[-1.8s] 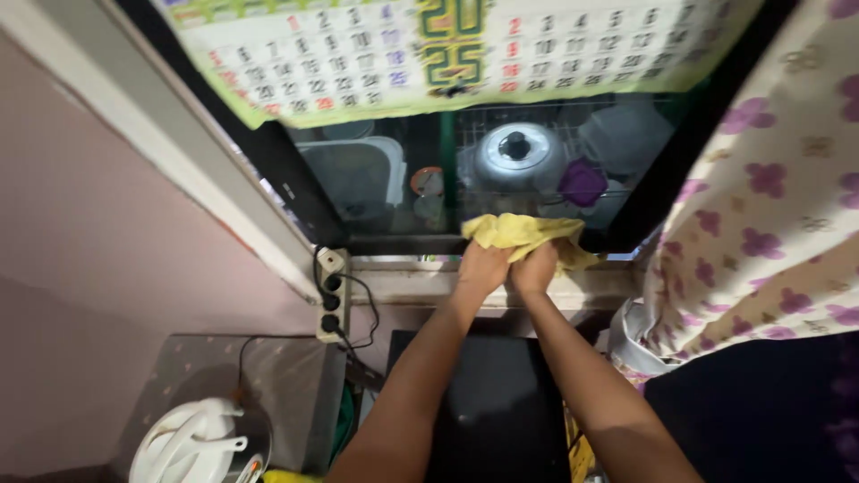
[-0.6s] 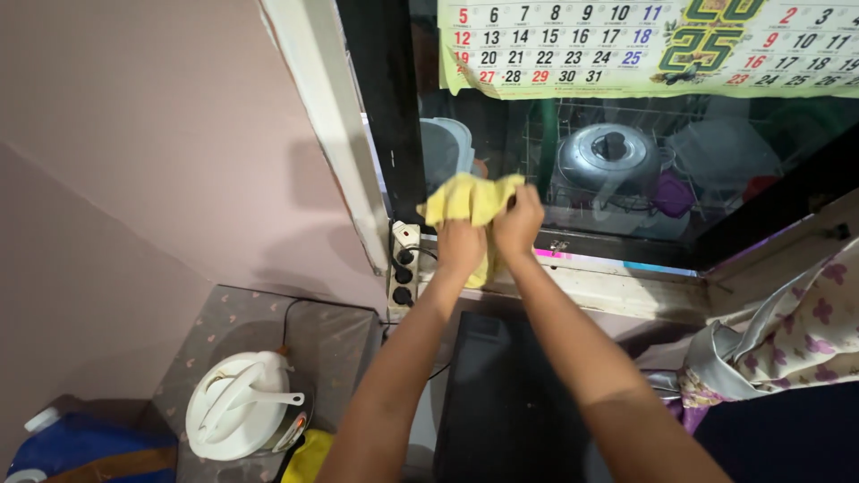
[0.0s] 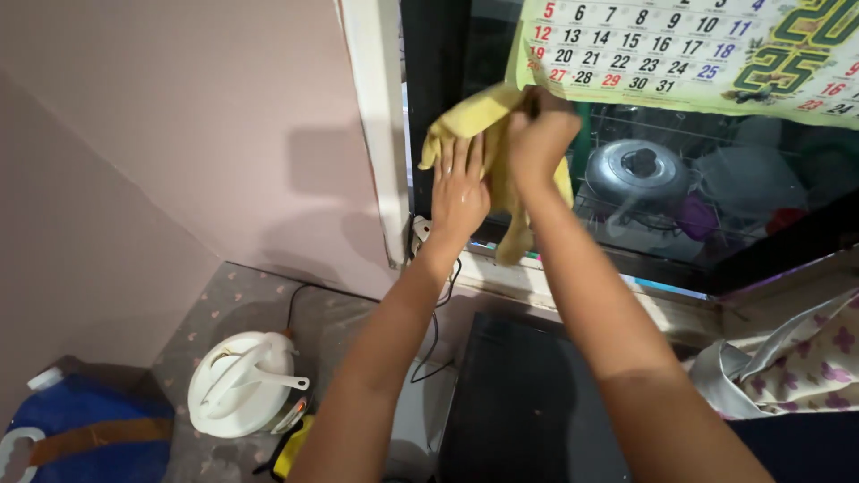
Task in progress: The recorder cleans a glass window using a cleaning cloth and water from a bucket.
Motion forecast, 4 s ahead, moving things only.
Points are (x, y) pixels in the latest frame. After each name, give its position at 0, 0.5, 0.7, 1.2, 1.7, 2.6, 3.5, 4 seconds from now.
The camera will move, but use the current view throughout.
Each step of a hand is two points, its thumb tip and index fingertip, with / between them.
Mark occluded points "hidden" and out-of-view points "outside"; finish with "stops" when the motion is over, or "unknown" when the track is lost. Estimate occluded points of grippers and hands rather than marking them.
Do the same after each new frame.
yellow cleaning cloth: (494, 141) (481, 226) (516, 263) (574, 311) (591, 328) (560, 310) (652, 285) outside
pink and cream floral curtain: (805, 360) (805, 360) (805, 360) (805, 360) (805, 360) (805, 360) (805, 360) outside
left hand: (478, 178)/(476, 134) (489, 250)/(484, 221) (516, 296)/(515, 263) (557, 325)/(557, 300) (586, 344)/(574, 304) (567, 320)/(565, 296) (651, 283)/(664, 263) outside
right hand: (521, 92)/(530, 79) (488, 209)/(498, 195) (517, 247)/(542, 220) (588, 309)/(626, 281) (593, 344)/(613, 312) (577, 337)/(579, 300) (740, 251)/(733, 237) outside

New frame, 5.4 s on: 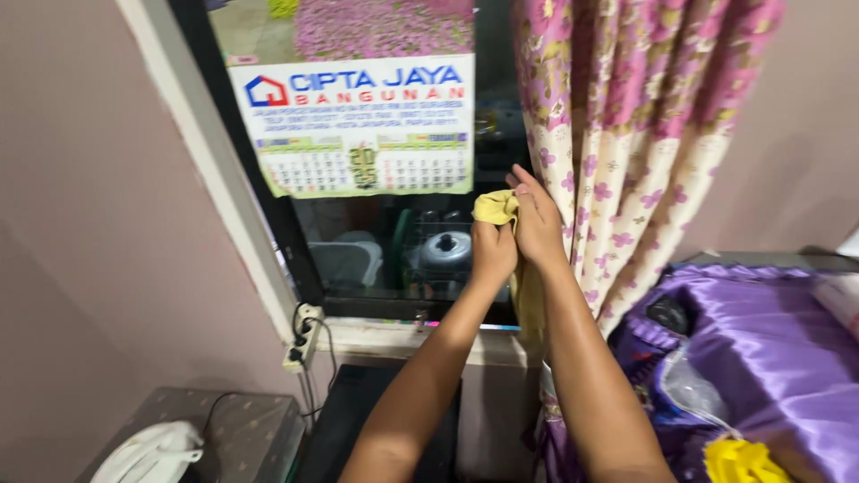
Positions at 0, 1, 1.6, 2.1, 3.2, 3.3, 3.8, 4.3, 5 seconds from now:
yellow cleaning cloth: (502, 215) (441, 231) (376, 206) (345, 176) (416, 180) (411, 176) (421, 173) (424, 167) (423, 145)
picture wall calendar: (356, 78) (352, 56) (343, 22) (346, 15) (351, 23) (345, 21) (358, 6) (351, 11) (355, 2)
left hand: (506, 215)/(505, 198) (423, 188)/(420, 171) (360, 155)/(358, 140) (333, 102)/(330, 86) (324, 119)/(327, 114) (275, 103)/(221, 86) (268, 115)/(270, 114) (264, 120)/(273, 124) (268, 113)/(274, 116)
right hand: (523, 185)/(519, 166) (445, 77)/(447, 64) (420, 67)/(422, 59) (414, 56)/(414, 49) (414, 122)/(432, 110) (411, 117)/(447, 95) (427, 107)/(432, 94) (431, 97)/(436, 83) (437, 80)/(441, 68)

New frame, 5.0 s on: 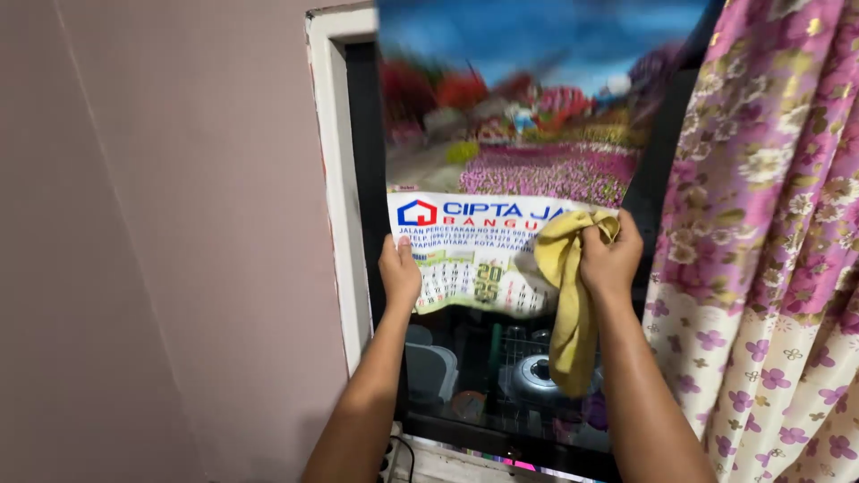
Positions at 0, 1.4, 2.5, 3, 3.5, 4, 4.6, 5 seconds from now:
yellow cleaning cloth: (569, 284) outside outside outside (509, 360) (487, 289) (473, 176) (454, 167)
picture wall calendar: (517, 150) (521, 479) outside stops
left hand: (405, 238)/(407, 240) outside/(400, 480) outside (487, 481)/(477, 472) (490, 342)/(485, 333) (485, 288)/(467, 265) (463, 168)/(448, 134) (421, 122)/(395, 92)
right hand: (591, 223)/(595, 211) (628, 452)/(626, 436) outside (613, 474)/(622, 467) (573, 330)/(580, 334) (495, 274)/(519, 245) (492, 143)/(518, 107) (452, 122)/(474, 83)

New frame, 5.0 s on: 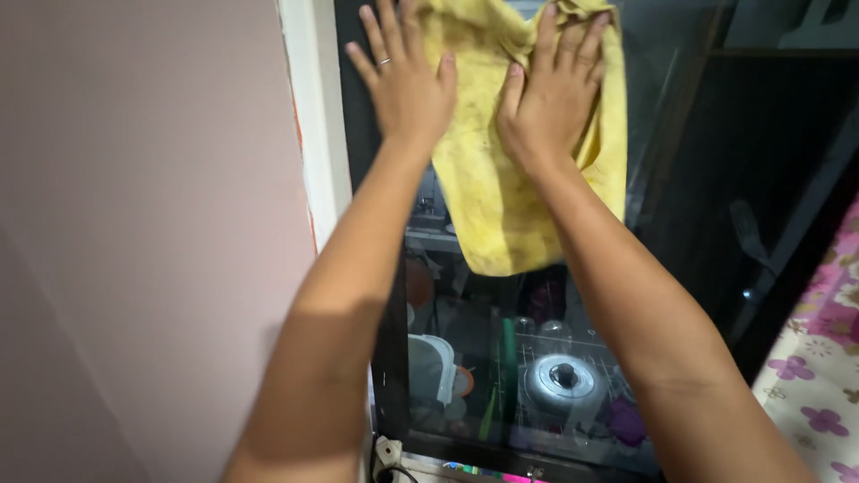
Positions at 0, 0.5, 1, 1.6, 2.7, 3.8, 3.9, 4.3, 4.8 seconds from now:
yellow cleaning cloth: (503, 134) (473, 139) (475, 227) (522, 160) (777, 172) (732, 356) (723, 369) (743, 256) (679, 320)
left hand: (463, 66)/(429, 18) (407, 95)/(394, 60) (425, 212)/(411, 175) (528, 123)/(480, 53) (823, 125)/(791, 43) (722, 423)/(702, 356) (723, 444)/(699, 375) (751, 299)/(708, 257) (669, 380)/(651, 317)
right hand: (509, 69)/(552, 8) (407, 102)/(393, 59) (412, 190)/(405, 161) (458, 78)/(471, 26) (747, 71)/(767, 23) (670, 354)/(695, 323) (668, 369)/(691, 338) (699, 246)/(732, 204) (631, 319)/(649, 293)

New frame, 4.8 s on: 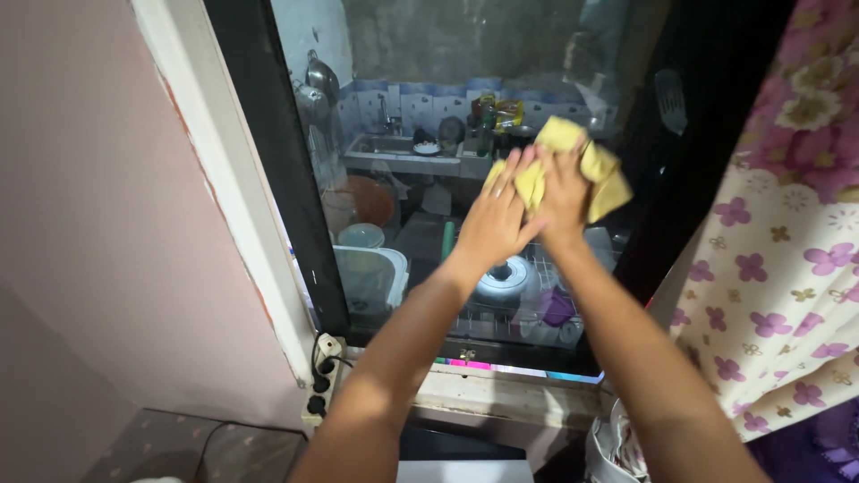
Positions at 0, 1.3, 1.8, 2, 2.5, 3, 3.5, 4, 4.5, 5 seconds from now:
yellow cleaning cloth: (561, 168) (398, 191) (369, 215) (373, 281) (431, 319) (566, 297) (583, 209) (507, 295) (521, 166) (489, 328)
left hand: (547, 223)/(534, 165) (407, 234)/(360, 190) (371, 254)/(339, 221) (374, 311)/(352, 282) (440, 349)/(417, 319) (568, 339)/(552, 299) (574, 263)/(559, 213) (512, 336)/(486, 289) (516, 224)/(492, 165) (484, 370)/(461, 332)
right hand: (526, 175)/(540, 146) (381, 223)/(362, 182) (346, 232)/(331, 206) (356, 298)/(341, 274) (428, 337)/(408, 322) (553, 316)/(553, 285) (554, 225)/(576, 188) (501, 309)/(488, 281) (497, 171)/(503, 137) (480, 340)/(471, 317)

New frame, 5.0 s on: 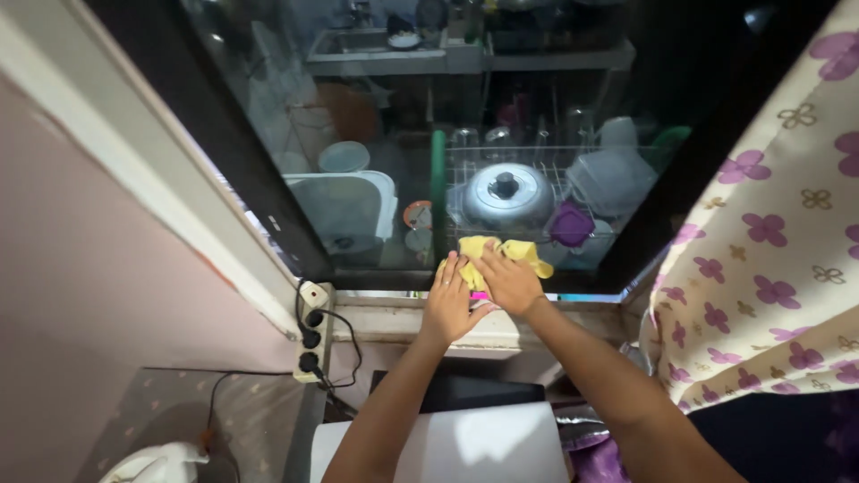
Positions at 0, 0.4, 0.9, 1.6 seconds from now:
yellow cleaning cloth: (499, 259) (554, 277) (603, 185) (363, 127)
left hand: (496, 308)/(466, 268) (561, 319)/(540, 276) (576, 213)/(577, 188) (355, 170)/(322, 121)
right hand: (489, 273)/(477, 248) (545, 304)/(549, 265) (580, 205)/(612, 156) (354, 135)/(336, 81)

